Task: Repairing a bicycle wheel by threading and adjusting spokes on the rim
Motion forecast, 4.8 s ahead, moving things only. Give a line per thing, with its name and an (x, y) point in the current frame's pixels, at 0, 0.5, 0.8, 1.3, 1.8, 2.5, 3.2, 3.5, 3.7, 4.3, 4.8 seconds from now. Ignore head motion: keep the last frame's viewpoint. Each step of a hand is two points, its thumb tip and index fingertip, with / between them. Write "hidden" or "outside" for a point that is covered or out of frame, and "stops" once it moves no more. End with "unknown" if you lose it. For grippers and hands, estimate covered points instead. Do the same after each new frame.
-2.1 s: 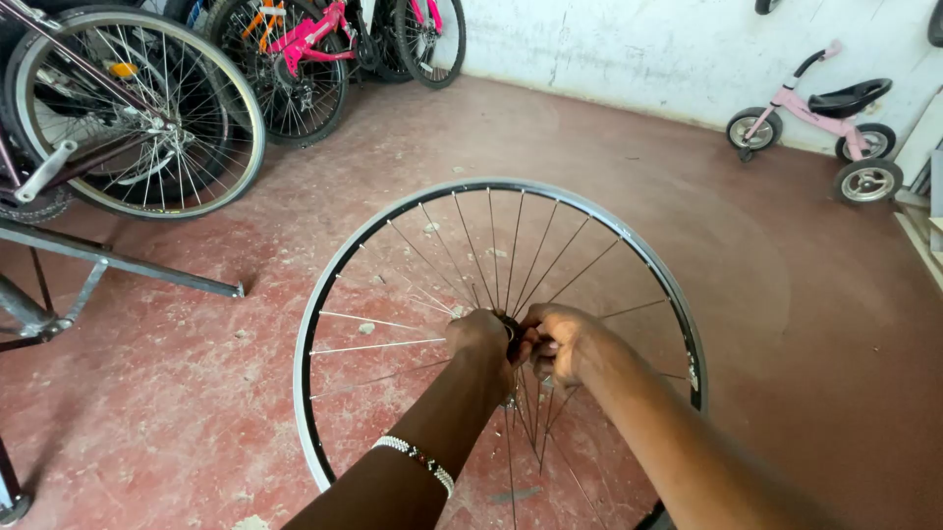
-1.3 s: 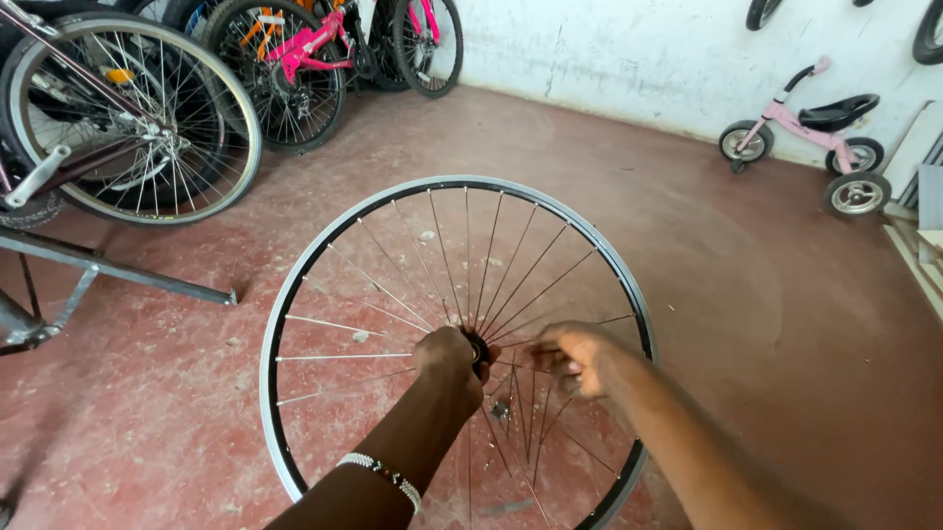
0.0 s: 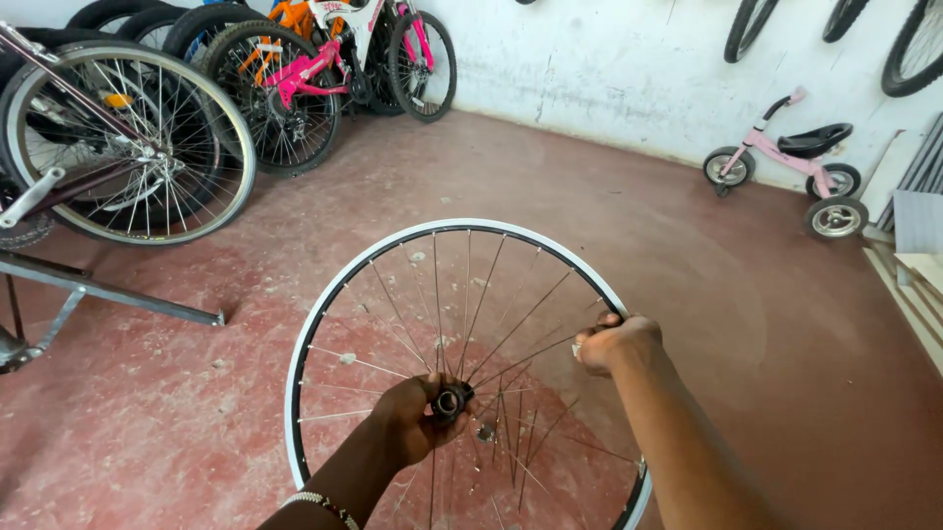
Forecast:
bicycle wheel with silver and black rim: (463, 397) (487, 401) (499, 401) (484, 397) (476, 399) (463, 397) (460, 395) (463, 396) (466, 400) (472, 403) (475, 403)
thin metal spoke: (538, 353) (500, 346) (494, 360) (492, 360) (488, 368) hidden hidden hidden hidden hidden hidden
left hand: (432, 374)/(447, 381) (421, 409)/(426, 426) (442, 331)/(469, 353) (499, 322)/(500, 325) (485, 309)/(494, 301) (451, 281)/(473, 299) (446, 278)/(470, 295) (456, 280)/(477, 297) (467, 288)/(489, 304) (479, 291)/(503, 307) (499, 298)/(510, 321)
right hand: (620, 327)/(622, 306) (561, 264)/(533, 271) (524, 275)/(502, 294) (502, 278)/(517, 299) (482, 276)/(506, 310) (515, 361)/(504, 347) (499, 326)/(501, 328) (504, 285)/(508, 290) (505, 285)/(504, 281) (514, 287)/(520, 287) (512, 296)/(519, 295)

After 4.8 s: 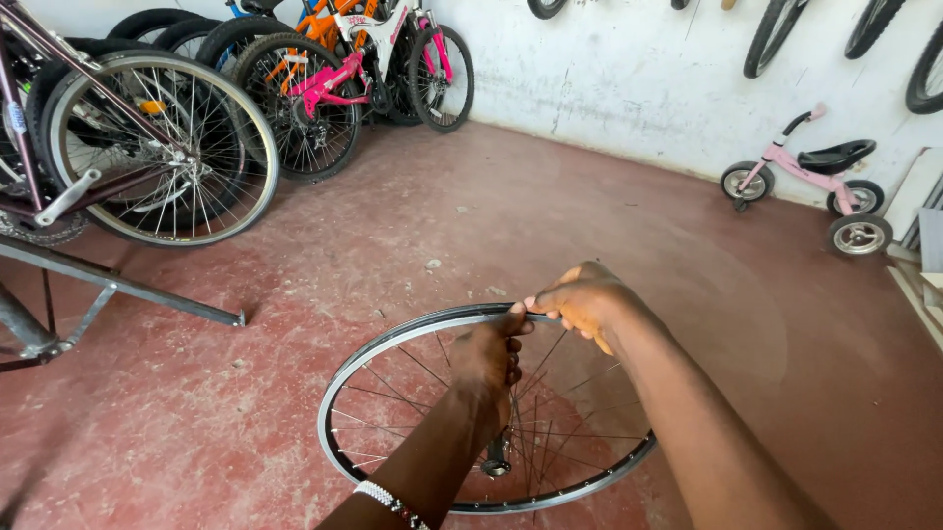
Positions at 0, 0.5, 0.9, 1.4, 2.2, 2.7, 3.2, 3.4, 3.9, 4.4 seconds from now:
left hand: (519, 307)/(529, 331) (519, 317)/(532, 317) (519, 321)/(522, 324) (518, 317)/(524, 328) (508, 306)/(523, 327) (513, 301)/(534, 325) (541, 310)/(560, 331) (545, 313)/(562, 336) (531, 314)/(549, 333) (522, 312)/(539, 331)
right hand: (532, 306)/(538, 305) (531, 314)/(533, 304) (529, 320)/(527, 307) (529, 313)/(529, 309) (532, 313)/(524, 306) (533, 315)/(549, 307) (570, 320)/(584, 307) (569, 322)/(590, 300) (552, 302)/(575, 302) (560, 289)/(560, 286)

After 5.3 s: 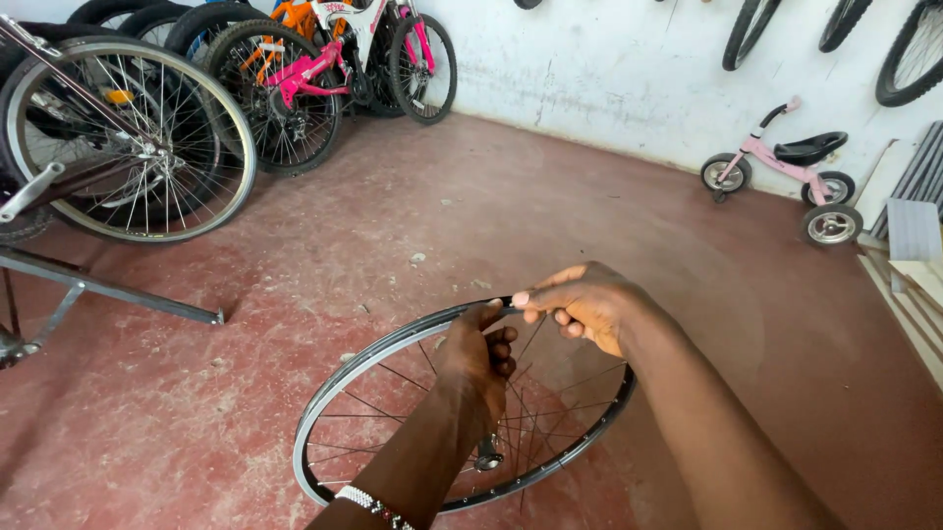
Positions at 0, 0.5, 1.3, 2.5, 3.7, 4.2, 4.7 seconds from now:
bicycle wheel with silver and black rim: (470, 409) (472, 407) (473, 408) (475, 408) (493, 410) stops
thin metal spoke: hidden (502, 329) (502, 333) (507, 335) hidden (518, 339) hidden
left hand: (495, 301)/(505, 316) (499, 303)/(507, 315) (507, 303)/(512, 319) (514, 307)/(517, 322) (526, 310)/(536, 330) (521, 307)/(523, 327) (520, 305)/(523, 315)
right hand: (520, 304)/(526, 299) (526, 325)/(529, 321) (523, 326)/(530, 326) (531, 334)/(536, 325) (551, 319)/(565, 315) (542, 320)/(559, 320) (544, 329)/(539, 312)

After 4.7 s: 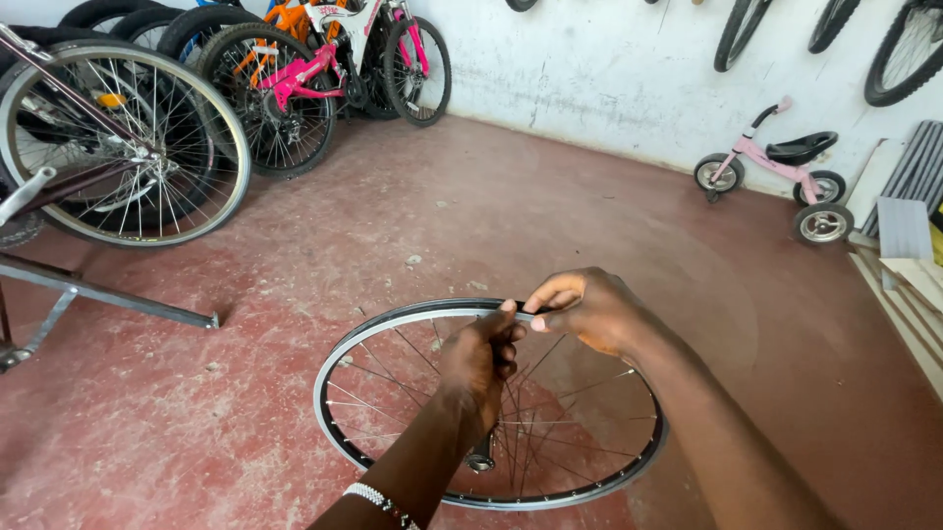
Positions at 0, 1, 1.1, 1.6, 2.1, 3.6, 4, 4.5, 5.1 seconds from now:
left hand: (511, 306)/(515, 315) (498, 328)/(500, 322) (497, 329)/(500, 323) (498, 333)/(501, 324) (503, 338)/(509, 325) (500, 324)/(510, 326) (502, 321)/(496, 320) (504, 327)/(488, 319) (497, 322)/(490, 318)
right hand: (535, 329)/(531, 312) (520, 335)/(507, 316) (520, 335)/(507, 315) (518, 331)/(503, 314) (518, 333)/(503, 315) (518, 332)/(505, 311) (508, 328)/(493, 309) (509, 329)/(496, 309) (502, 324)/(491, 305)

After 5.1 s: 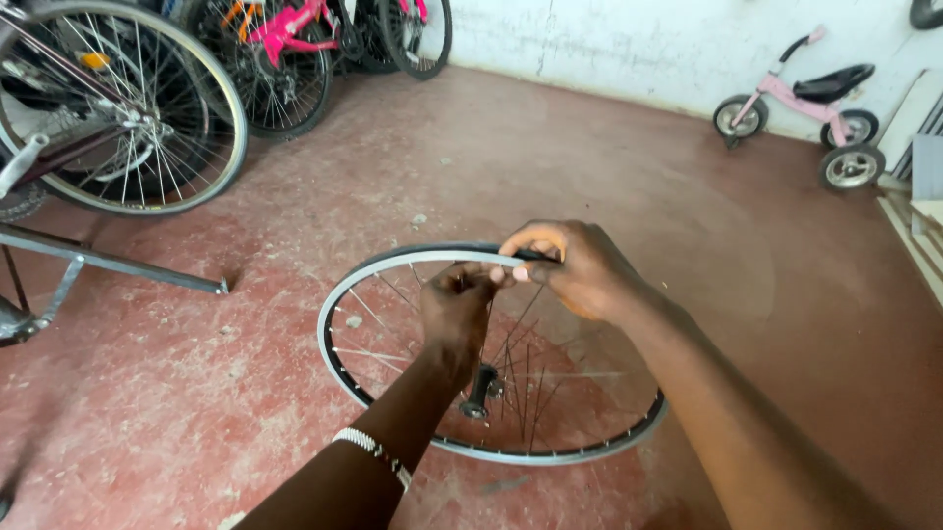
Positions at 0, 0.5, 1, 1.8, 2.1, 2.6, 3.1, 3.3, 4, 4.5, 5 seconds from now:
left hand: (507, 275)/(500, 271) (491, 269)/(503, 272) (504, 270)/(498, 270) (500, 266)/(500, 270) (491, 265)/(499, 270) (511, 269)/(495, 263) (494, 266)/(497, 259) (499, 266)/(501, 260) (502, 266)/(503, 262) (491, 259)/(481, 254) (486, 261)/(490, 260)

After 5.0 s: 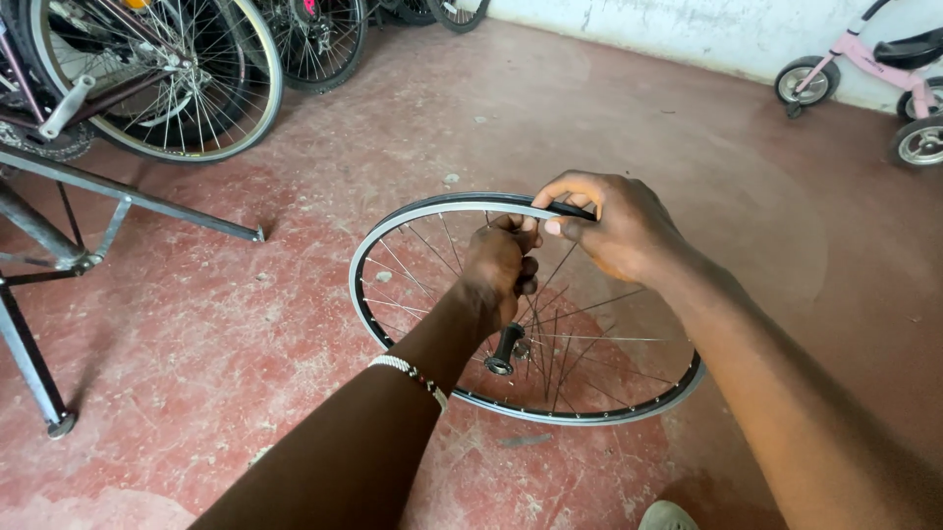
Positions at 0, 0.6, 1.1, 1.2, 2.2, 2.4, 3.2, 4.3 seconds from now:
bicycle wheel with silver and black rim: (523, 312) (526, 312) (526, 313) (528, 310) (508, 302) (512, 305) (520, 302) (475, 329)
thin metal spoke: hidden hidden hidden hidden hidden hidden (585, 158) (628, 177)
left hand: (531, 223)/(535, 222) (535, 222)/(531, 218) (536, 220)/(536, 222) (540, 220)/(539, 219) (488, 204)/(486, 199) (494, 195)/(505, 204) (456, 352)/(441, 348) (492, 346)/(476, 320)
right hand: (558, 229)/(541, 208) (555, 226)/(540, 204) (554, 227)/(539, 207) (554, 228)/(539, 206) (596, 271)/(589, 268) (636, 204)/(613, 215) (549, 225)/(571, 215) (608, 194)/(585, 235)

